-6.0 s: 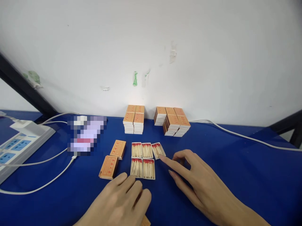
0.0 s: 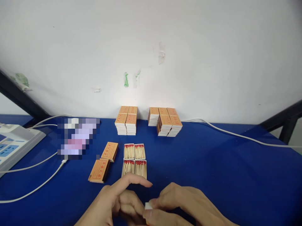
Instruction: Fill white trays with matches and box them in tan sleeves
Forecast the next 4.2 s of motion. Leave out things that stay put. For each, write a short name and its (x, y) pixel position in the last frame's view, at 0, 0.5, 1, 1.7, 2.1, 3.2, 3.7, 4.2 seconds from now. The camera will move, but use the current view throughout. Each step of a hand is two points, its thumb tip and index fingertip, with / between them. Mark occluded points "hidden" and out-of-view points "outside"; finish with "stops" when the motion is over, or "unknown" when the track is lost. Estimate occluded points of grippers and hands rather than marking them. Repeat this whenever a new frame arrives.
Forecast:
tan matchbox sleeve: hidden hidden (167, 166) (171, 156) stops
white tray of matches: (141, 168) (141, 168) (141, 168) (141, 168) (141, 168) (155, 184) (156, 184) (157, 183)
tan matchbox sleeve: (99, 169) (99, 169) (99, 169) (99, 169) (96, 166) hidden hidden (143, 215)

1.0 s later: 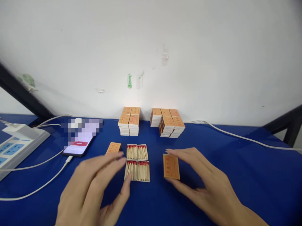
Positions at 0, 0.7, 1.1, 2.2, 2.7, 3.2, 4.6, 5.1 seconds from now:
tan matchbox sleeve: (171, 167) (174, 157) stops
white tray of matches: (143, 171) (143, 171) (143, 171) (158, 185) (159, 185) (161, 184) (165, 196) (164, 198)
tan matchbox sleeve: (102, 168) (102, 168) (101, 165) hidden hidden (148, 215) (146, 196) (146, 196)
left hand: (117, 171)/(121, 153) (106, 163)/(114, 142) (102, 168)/(116, 144) unknown
right hand: (171, 173)/(168, 154) (173, 163)/(169, 148) (173, 167)/(166, 158) (179, 186)/(165, 185) (162, 189)/(160, 174) (165, 185)/(161, 178) (166, 202)/(160, 186) (165, 202)/(159, 185)

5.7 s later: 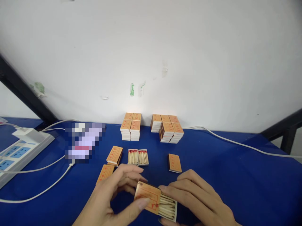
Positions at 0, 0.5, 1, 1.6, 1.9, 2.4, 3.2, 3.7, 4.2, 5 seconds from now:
white tray of matches: (168, 208) (166, 201) (166, 195) (166, 193) (167, 193) (167, 196) (166, 197) (165, 198) (167, 199) hidden
tan matchbox sleeve: (148, 197) (147, 193) (146, 193) (145, 192) (146, 191) (145, 193) (144, 196) stops
left hand: (148, 198)/(144, 175) (149, 187)/(141, 180) (148, 188)/(139, 182) (146, 186)/(139, 181) (147, 186)/(139, 181) (155, 211)/(149, 179) (154, 209)/(149, 183) (151, 209)/(149, 185) stops
right hand: (165, 214)/(164, 190) (166, 214)/(161, 187) (171, 205)/(163, 195) (175, 193)/(163, 187) (176, 195)/(164, 186) (173, 200)/(163, 190) (172, 199)/(162, 192) (176, 209)/(161, 194) (172, 210)/(163, 193) unknown

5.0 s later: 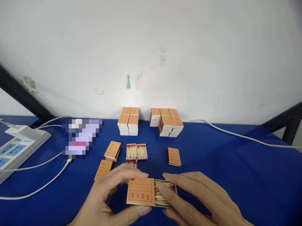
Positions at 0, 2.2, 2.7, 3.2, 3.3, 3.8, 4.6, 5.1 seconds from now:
tan matchbox sleeve: (141, 192) (149, 219) (177, 161) (175, 155) stops
left hand: (149, 205)/(147, 179) outside/(156, 221) outside/(156, 182) (147, 204)/(150, 189) (146, 199)/(151, 188) unknown

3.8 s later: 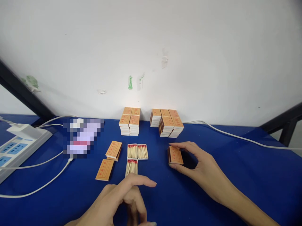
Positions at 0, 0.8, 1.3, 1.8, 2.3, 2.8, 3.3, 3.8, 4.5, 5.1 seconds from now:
tan matchbox sleeve: (176, 155) (176, 154) (176, 154) (184, 145) (184, 144) (177, 154) stops
white tray of matches: (132, 167) (132, 167) (132, 167) (132, 167) (132, 167) (132, 167) (132, 167) (132, 167) (132, 168) (146, 174)
tan matchbox sleeve: (114, 149) (114, 149) (114, 149) (114, 149) (114, 149) (114, 149) (114, 149) (114, 150) (125, 150) (148, 190)
right hand: (170, 161)/(170, 146) (171, 160)/(170, 146) (172, 160)/(171, 145) (185, 149)/(178, 137) (186, 148)/(178, 137) (173, 161)/(171, 144) (172, 160)/(171, 144) (172, 162)/(172, 142) outside/(134, 189) outside/(153, 205)

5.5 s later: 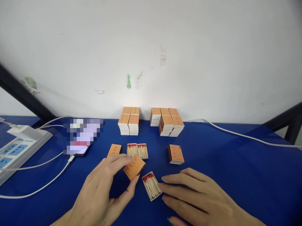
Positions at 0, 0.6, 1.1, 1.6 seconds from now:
white tray of matches: (152, 186) (154, 184) (161, 182) (160, 187)
tan matchbox sleeve: (134, 167) (131, 177) (134, 183) (138, 186)
left hand: (131, 172)/(132, 159) (128, 181)/(133, 159) (137, 185)/(138, 161) (138, 190)/(142, 169)
right hand: (169, 215)/(159, 201) outside/(145, 190) (166, 186)/(159, 182) (165, 190)/(158, 180)

